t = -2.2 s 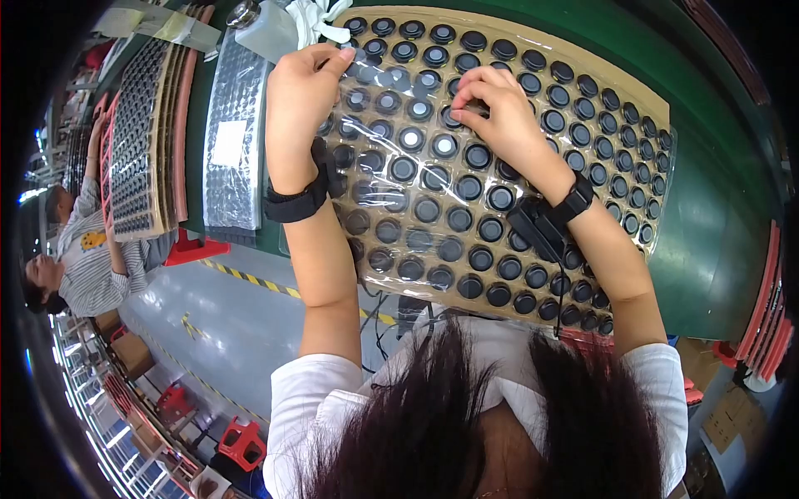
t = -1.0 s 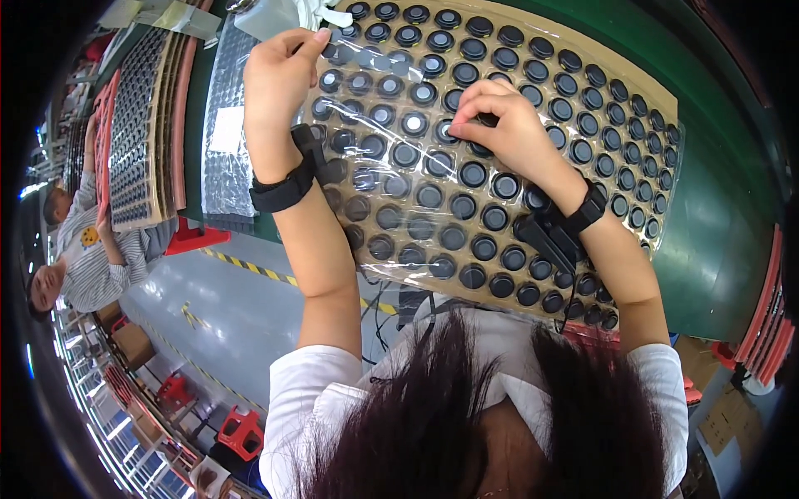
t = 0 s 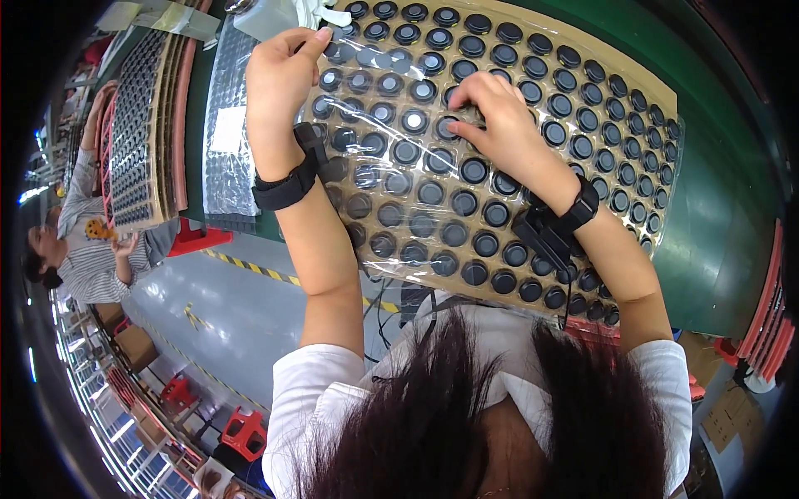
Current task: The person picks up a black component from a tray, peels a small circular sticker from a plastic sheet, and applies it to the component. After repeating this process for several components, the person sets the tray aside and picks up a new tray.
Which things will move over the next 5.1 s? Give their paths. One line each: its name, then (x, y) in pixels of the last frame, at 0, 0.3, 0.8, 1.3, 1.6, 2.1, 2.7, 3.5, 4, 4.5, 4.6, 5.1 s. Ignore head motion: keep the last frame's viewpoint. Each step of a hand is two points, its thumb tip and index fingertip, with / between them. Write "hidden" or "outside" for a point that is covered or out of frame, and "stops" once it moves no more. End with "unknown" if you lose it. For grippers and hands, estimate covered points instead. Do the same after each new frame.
clear plastic sticker sheet: (385, 156) (386, 155) (395, 184) (401, 187) (417, 195) (415, 206) (397, 202) stops
small round black sticker: hidden hidden hidden hidden (397, 92) (402, 106) (441, 53) (447, 20) (446, 21) (444, 21) hidden hidden
left hand: (328, 29)/(325, 40) (336, 29)/(332, 40) (350, 65)/(352, 75) (359, 74)/(362, 80) (390, 92)/(393, 103) (393, 99)/(398, 113) (366, 101)/(374, 109) (365, 110)/(375, 121) stops
right hand: (454, 120)/(458, 100) (449, 119)/(454, 81) (463, 109)/(458, 87) (412, 81)/(408, 73) (398, 90)/(398, 82) (411, 105)/(413, 99) (442, 55)/(446, 52) (448, 16)/(455, 14) (450, 18)/(456, 17) (451, 17)/(454, 8) (454, 10)/outside (446, 14)/outside

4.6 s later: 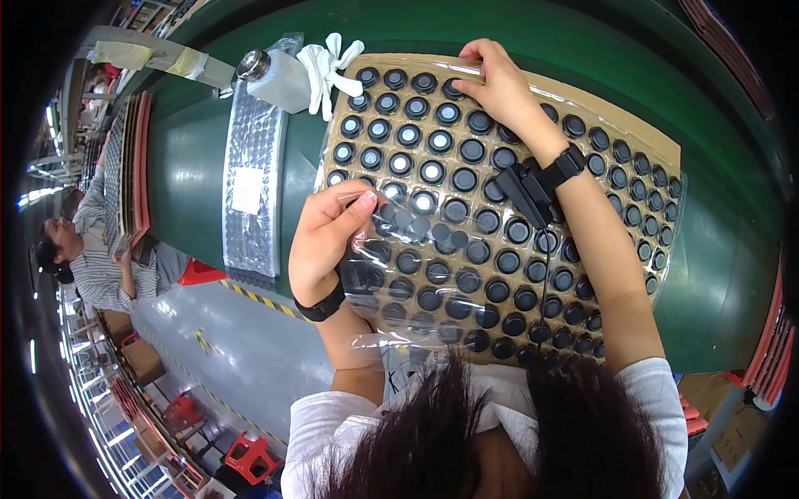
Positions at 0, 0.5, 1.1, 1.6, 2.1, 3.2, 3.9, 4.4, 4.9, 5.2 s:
clear plastic sticker sheet: (409, 281) (411, 281) (409, 277) (411, 276) (409, 273) (448, 251) (448, 247) (447, 250) (450, 259) (452, 261)
left hand: (373, 194)/(382, 204) (372, 194)/(382, 204) (375, 195)/(385, 199) (374, 192)/(384, 196) (367, 198)/(379, 202) (380, 175)/(375, 161) (376, 175)/(355, 151) (368, 179)/(349, 155) (377, 186)/(357, 160) (377, 186)/(360, 159)
right hand: (462, 73)/(465, 58) (455, 78)/(463, 58) (453, 69)/(462, 53) (451, 85)/(454, 59) (459, 80)/(453, 58) (451, 101)/(448, 75) (442, 83)/(438, 78) (439, 92)/(434, 87) (441, 97)/(432, 79) (441, 87)/(431, 78)

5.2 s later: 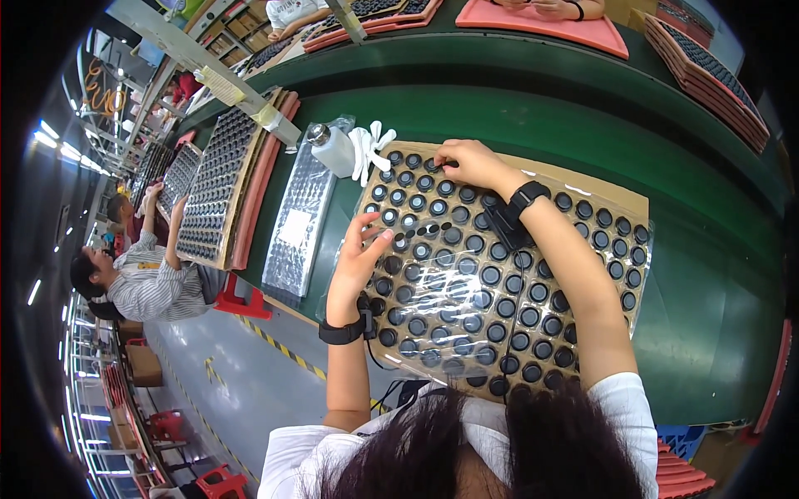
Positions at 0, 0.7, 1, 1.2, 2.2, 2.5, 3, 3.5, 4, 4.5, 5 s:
round black component: (449, 165) (452, 164) (449, 170) (449, 172) (363, 299) (376, 303) (400, 307) (403, 306) (385, 304) (379, 306) (389, 310)
small round black sticker: hidden hidden hidden hidden hidden (409, 285) (438, 291) (438, 292) (433, 287) (435, 289) (444, 292)
left hand: (389, 233)/(381, 215) (393, 234)/(384, 216) (388, 235)/(379, 217) (380, 238)/(372, 220) (449, 307)/(425, 224) (449, 352)/(410, 238) (454, 367)/(420, 251) (425, 330)/(438, 253) (417, 309)/(436, 255) (414, 295)/(444, 262) (421, 299)/(449, 266)
right hand: (447, 169)/(440, 162) (447, 166)/(444, 155) (451, 179)/(445, 163) (452, 177)/(446, 159) (456, 266)/(428, 271) (446, 294)/(437, 278) (462, 287)/(453, 276) (453, 295)/(447, 282) (446, 287)/(437, 276) (443, 283)/(442, 272) (447, 287)/(453, 277)

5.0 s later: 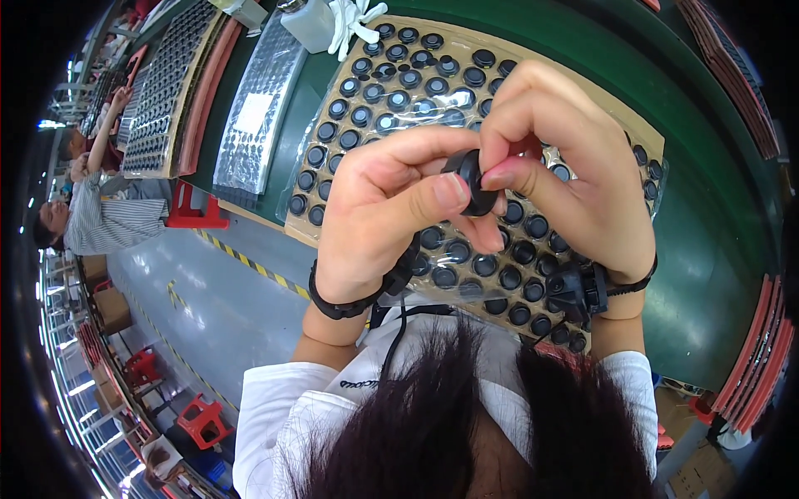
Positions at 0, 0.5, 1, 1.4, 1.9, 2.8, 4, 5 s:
clear plastic sticker sheet: (449, 243) (449, 243) (449, 243) (449, 243) (449, 243) (449, 243) (438, 204) (461, 184)
round black component: (471, 182) (411, 134) (496, 158) (498, 155) (497, 153) (477, 147) (456, 52) (432, 42)
small round black sticker: (482, 177) (495, 168) (513, 155) (516, 158) (512, 154) (482, 149) hidden (432, 42)
left hand: (457, 182)/(490, 141) (396, 149)/(419, 80) (553, 238)/(480, 80) (557, 232)/(477, 76) (544, 226)/(479, 76) (472, 171)/(472, 88) (459, 48)/(458, 43) (445, 113)/(461, 77)
right hand: (484, 170)/(502, 155) (599, 171)/(606, 153) (609, 137)/(601, 102) (577, 138)/(561, 94) (557, 130)/(537, 86) (508, 85)/(468, 50) (498, 127)/(496, 128) (531, 109)/(526, 104)

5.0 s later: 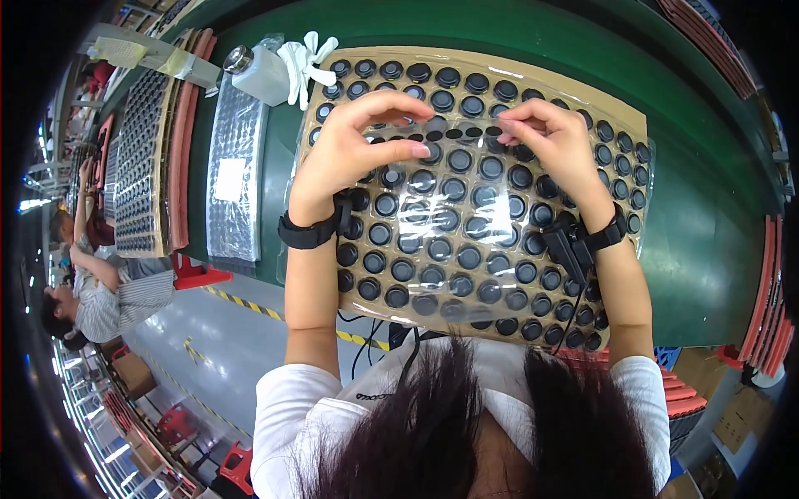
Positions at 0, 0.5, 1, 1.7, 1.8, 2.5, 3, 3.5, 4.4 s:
clear plastic sticker sheet: (452, 218) (435, 214) (402, 211) (405, 218) (406, 217) (411, 229) (406, 232) stops
left hand: (421, 153)/(430, 111) (409, 153)/(412, 117) (405, 153)/(406, 123) (411, 147)/(406, 131) (411, 144)/(406, 131) (391, 146)/(389, 151) (392, 159)/(388, 165) (387, 156)/(387, 156) (383, 153)/(379, 151)
right hand: (508, 124)/(502, 120) (474, 133)/(469, 129) (431, 127)/(424, 106) (426, 132)/(427, 118) (426, 131)/(427, 119) (413, 113)/(417, 107) (416, 118)/(420, 112) (416, 121)/(420, 113) (420, 126)/(420, 113)

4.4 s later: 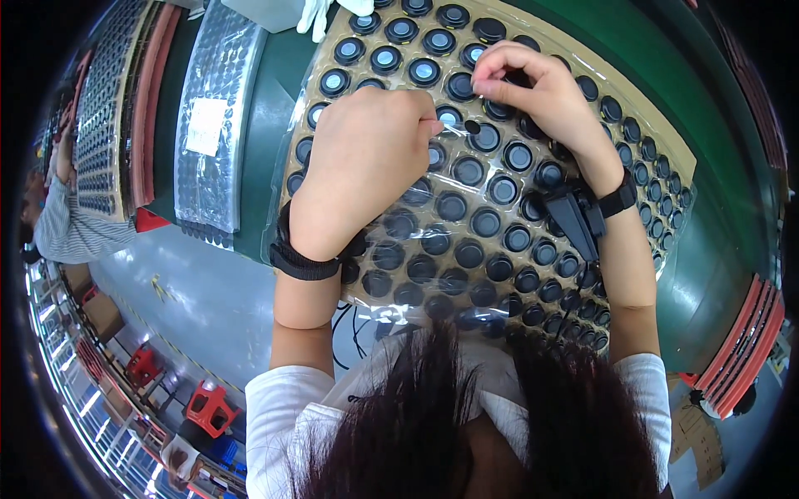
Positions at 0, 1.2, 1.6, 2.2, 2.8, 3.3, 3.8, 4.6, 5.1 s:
clear plastic sticker sheet: (437, 227) (438, 219) (438, 221) (439, 219) (451, 210) (443, 217) (433, 225) (408, 245) (406, 246)
left hand: (427, 123)/(420, 119) (428, 122)/(417, 123) (425, 120)/(414, 119) (424, 117)/(416, 113) (435, 98)/(423, 96) (418, 101)/(410, 99) (413, 110)/(405, 113) (420, 159)/(410, 158) unknown
right hand: (477, 97)/(481, 81) (487, 55)/(494, 49) (485, 57)/(493, 51) (488, 44)/(494, 34) (447, 106)/(440, 87) (446, 107)/(442, 82) (448, 111)/(450, 97) (454, 117)/(460, 107) (451, 116)/(460, 108)

